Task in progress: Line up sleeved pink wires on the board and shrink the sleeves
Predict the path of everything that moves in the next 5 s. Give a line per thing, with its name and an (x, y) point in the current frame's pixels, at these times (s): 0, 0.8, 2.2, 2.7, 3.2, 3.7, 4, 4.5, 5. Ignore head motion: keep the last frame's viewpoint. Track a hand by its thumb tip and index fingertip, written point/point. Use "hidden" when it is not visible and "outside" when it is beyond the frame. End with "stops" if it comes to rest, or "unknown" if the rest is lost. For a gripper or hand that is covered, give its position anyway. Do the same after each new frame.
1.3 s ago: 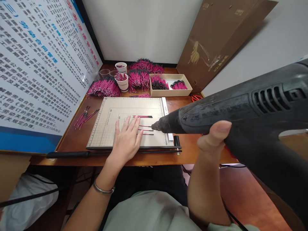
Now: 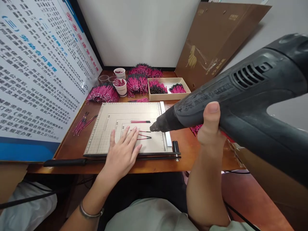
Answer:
black heat gun: (243, 96) (233, 85) (230, 88) (234, 89) (229, 85) (237, 85) (241, 90) (217, 98) (198, 86)
left hand: (140, 145)/(138, 132) (131, 117)/(128, 122) (137, 127)/(137, 117) (138, 137)/(138, 125) (133, 124)/(129, 112) (134, 128)/(134, 118) (138, 127)/(136, 116) (170, 139)/(166, 146) (186, 132)/(179, 136)
right hand: (208, 106)/(197, 94) (200, 90)/(195, 85) (198, 92)/(195, 85) (200, 96)/(199, 85) (200, 92)/(195, 86) (211, 89)/(209, 82) (209, 94)/(205, 85) (236, 93)/(208, 95) (192, 104)/(185, 91)

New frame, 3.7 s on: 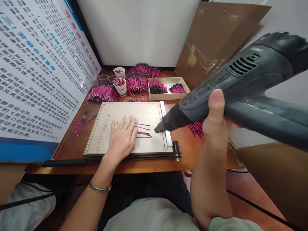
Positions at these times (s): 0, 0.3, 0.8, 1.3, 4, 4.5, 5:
black heat gun: (238, 85) (241, 89) (217, 97) (198, 85) (188, 103) stops
small bunch of sleeved pink wires: (140, 131) (141, 131) (140, 130) (140, 130) (143, 135) (146, 139) (142, 137)
left hand: (134, 127)/(134, 117) (138, 126)/(136, 116) (171, 138)/(166, 146) (186, 132)/(179, 136) (138, 138)/(136, 140) (135, 141)/(136, 146) (141, 143)/(140, 146)
right hand: (212, 89)/(209, 82) (210, 93)/(206, 85) (236, 93)/(208, 94) (192, 103)/(185, 90) unknown

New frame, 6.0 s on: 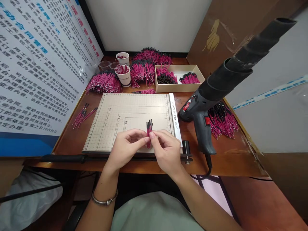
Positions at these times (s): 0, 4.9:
bunch of sleeved pink wires: (82, 116) (87, 112)
left hand: (151, 139)/(149, 138) (90, 118)/(84, 120)

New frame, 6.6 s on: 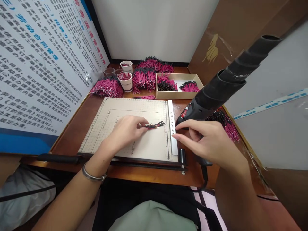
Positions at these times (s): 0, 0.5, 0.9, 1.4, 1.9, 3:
single sleeved pink wire: hidden hidden (157, 150) (155, 138) (155, 143) (154, 148)
left hand: (144, 128)/(148, 125) (145, 126)/(147, 126) (158, 149)/(158, 142) (150, 135)/(148, 138) (150, 139)/(148, 142) (153, 145)/(149, 148)
right hand: (173, 132)/(177, 133) (164, 147)/(163, 145) (160, 151)/(156, 153) (162, 143)/(160, 142) (164, 143)/(162, 145) (159, 148)/(157, 151)

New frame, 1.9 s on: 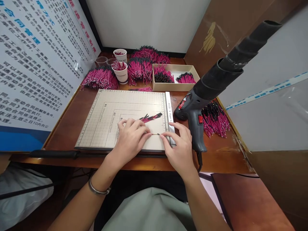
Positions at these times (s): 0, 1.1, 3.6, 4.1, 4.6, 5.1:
bunch of sleeved pink wires: (147, 119) (147, 119) (147, 119) (148, 119) (153, 123) (155, 122)
left hand: (149, 131)/(147, 134) (152, 136)/(149, 139) (124, 173)/(119, 180) (142, 120)/(145, 120) (146, 120)/(151, 117) (163, 135)/(161, 120)
right hand: (163, 134)/(161, 135) (158, 139)/(156, 141) (158, 135)/(161, 131) (157, 136)/(160, 131) (159, 134)/(162, 127) (167, 135)/(163, 123)

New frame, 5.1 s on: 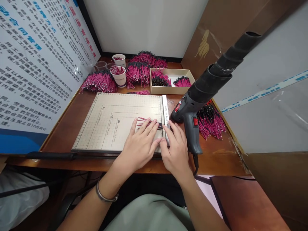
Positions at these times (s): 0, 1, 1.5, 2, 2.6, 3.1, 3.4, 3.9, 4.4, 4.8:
bunch of sleeved pink wires: (151, 124) (152, 125) (154, 124) (155, 125) (156, 127) (156, 126) (157, 127) (157, 126) stops
left hand: (159, 137)/(157, 123) (154, 130)/(151, 118) (161, 133)/(160, 122) (159, 134)/(156, 122) (154, 121)/(155, 125) (156, 120)/(155, 126) (157, 121)/(156, 126) (158, 121)/(158, 124) (155, 127)/(155, 131) (156, 127)/(156, 131)

